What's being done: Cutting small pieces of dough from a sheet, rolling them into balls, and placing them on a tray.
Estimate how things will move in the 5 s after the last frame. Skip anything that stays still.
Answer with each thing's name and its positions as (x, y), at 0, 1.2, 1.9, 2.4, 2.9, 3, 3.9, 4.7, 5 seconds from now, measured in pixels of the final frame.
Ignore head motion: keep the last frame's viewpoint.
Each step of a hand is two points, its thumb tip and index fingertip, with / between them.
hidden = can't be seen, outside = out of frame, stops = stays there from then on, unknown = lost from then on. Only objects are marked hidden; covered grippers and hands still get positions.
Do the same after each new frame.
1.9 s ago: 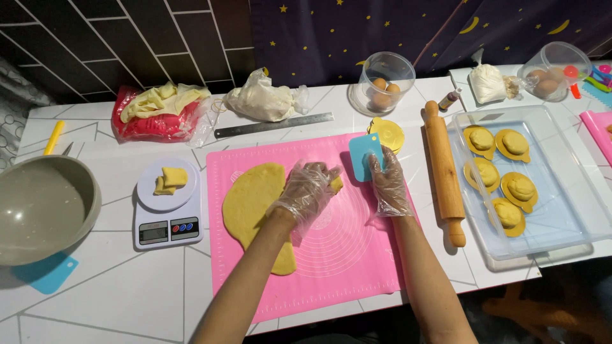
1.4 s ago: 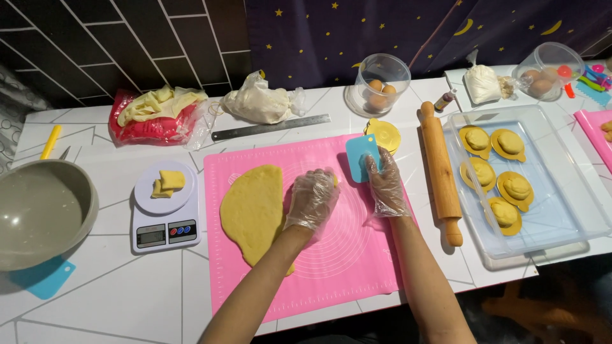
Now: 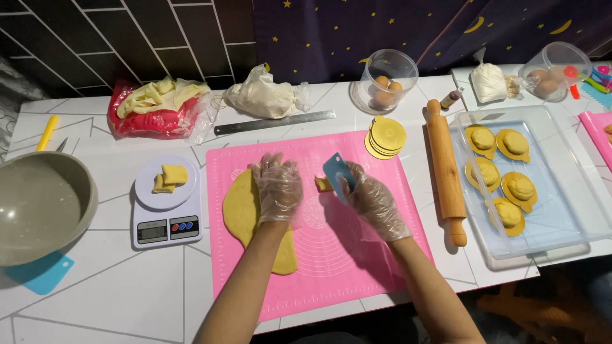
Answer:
blue plastic dough scraper: (338, 177) (372, 152) stops
small dough offcut: hidden (324, 181) (279, 163) (223, 168) (169, 173) (159, 174) stops
left hand: (303, 175)/(307, 169) (318, 186)/(322, 171) (286, 167)/(285, 162) (154, 163)/(152, 171) (197, 166)/(190, 166) (252, 171)/(240, 164) (327, 199)/(320, 174) (155, 169)/(153, 181) (166, 163)/(159, 169)
right hand: (336, 183)/(341, 168) (373, 148)/(371, 144) (376, 148)/(375, 144) stops

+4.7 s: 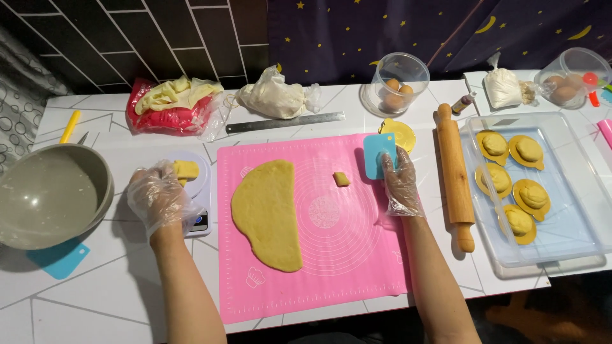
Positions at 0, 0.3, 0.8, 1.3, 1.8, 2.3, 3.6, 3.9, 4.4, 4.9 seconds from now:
blue plastic dough scraper: (380, 156) (387, 155) (383, 155) (330, 174) (317, 171) (339, 146) (361, 151) stops
small dough offcut: (170, 167) (170, 165) (323, 187) (316, 184) (316, 184) (313, 180) hidden (169, 169) stops
left hand: (167, 164)/(165, 177) (178, 159)/(171, 164) (325, 182)/(318, 177) (258, 168)/(268, 157) (290, 171)/(292, 169) (318, 189)/(312, 177) (171, 161)/(165, 151) (270, 161)/(270, 158) (310, 193)/(302, 169) (272, 168)/(267, 153)
right hand: (382, 151)/(382, 145) (383, 152)/(383, 145) (373, 154)/(376, 146) (338, 168)/(329, 185) (323, 168)/(328, 178) (337, 150)/(337, 142) (366, 148)/(369, 141) stops

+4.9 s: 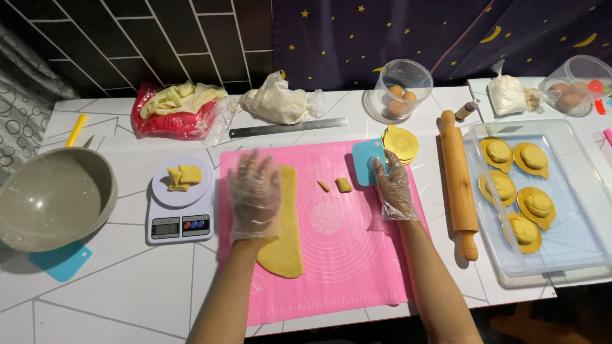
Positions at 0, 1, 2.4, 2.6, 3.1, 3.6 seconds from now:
blue plastic dough scraper: (368, 161) (391, 163) stops
portion of yellow dough: (185, 177) (242, 159) (364, 151) (363, 154) (366, 151) (377, 171)
left hand: (276, 173)/(271, 159) (272, 166)/(254, 143) (372, 156)/(371, 154) (355, 163)/(353, 144) (360, 159)/(356, 139) (357, 180)/(363, 155)
right hand: (370, 158)/(371, 149) (373, 163)/(376, 148) (376, 127)/(356, 143) (368, 133)/(358, 129) (343, 166)/(346, 141) (365, 171)/(357, 176)

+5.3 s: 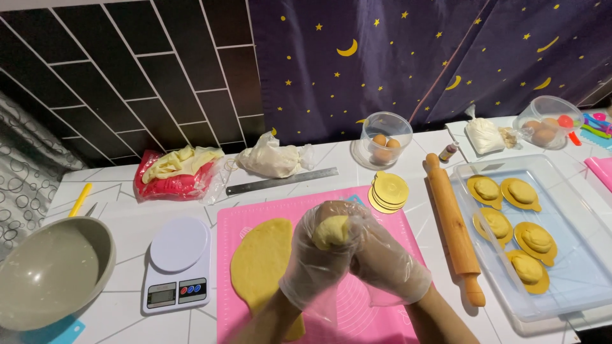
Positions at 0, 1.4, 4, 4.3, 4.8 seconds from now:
portion of yellow dough: (333, 230) (333, 198) (335, 225) (317, 205) (332, 214)
left hand: (365, 227)/(362, 223) (361, 216)/(337, 180) (359, 234)/(355, 196) (326, 201)/(336, 203) (323, 220)/(320, 211)
right hand: (342, 230)/(349, 232) (350, 220)/(346, 188) (334, 240)/(322, 225) (347, 225)/(339, 217) (355, 195)/(327, 191)

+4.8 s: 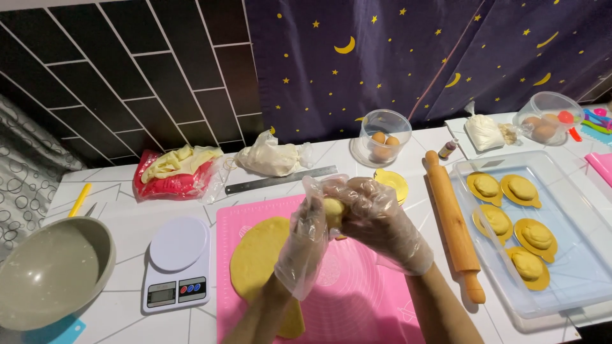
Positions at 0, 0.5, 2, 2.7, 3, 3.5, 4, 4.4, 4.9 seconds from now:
portion of yellow dough: (332, 212) (344, 215) (355, 204) (326, 200) (321, 197) (348, 209) (345, 206) (363, 221) (360, 229)
left hand: (323, 219)/(319, 210) (357, 226)/(354, 181) (367, 229)/(352, 180) (331, 198)/(338, 187) (323, 191)/(327, 176) (308, 190)/(342, 191) (350, 207)/(347, 189) (371, 219)/(368, 201) (355, 216)/(359, 201)
right hand: (354, 193)/(326, 190) (336, 209)/(333, 207) (348, 208)/(347, 194) (327, 214)/(324, 189) (341, 214)/(332, 176) (341, 225)/(341, 187) (408, 188)/(369, 174) (399, 190)/(358, 161) (386, 180)/(351, 163)

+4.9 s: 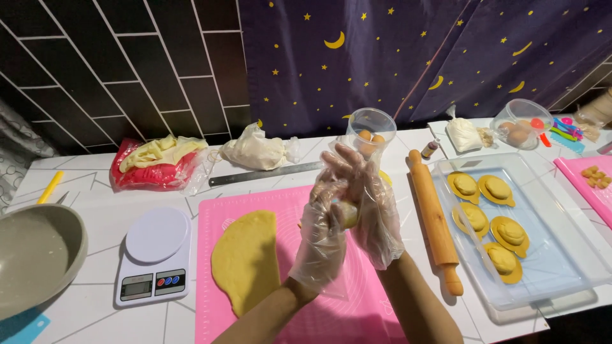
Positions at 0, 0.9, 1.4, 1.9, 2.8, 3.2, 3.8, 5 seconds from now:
portion of yellow dough: (345, 214) (341, 214) (316, 204) (302, 192) (316, 197) (326, 197) (326, 201) (354, 212)
left hand: (341, 201)/(345, 187) (330, 213)/(337, 197) (304, 173)/(308, 127) (271, 189)/(275, 124) (272, 241)/(293, 139) (327, 186)/(325, 146) (298, 212)/(283, 139) (330, 239)/(329, 166)
right hand: (373, 163)/(338, 149) (351, 177)/(331, 145) (369, 174)/(321, 134) (316, 179)/(301, 137) (322, 165)/(301, 138) (368, 170)/(329, 132) (345, 157)/(328, 136) (385, 192)/(356, 137)

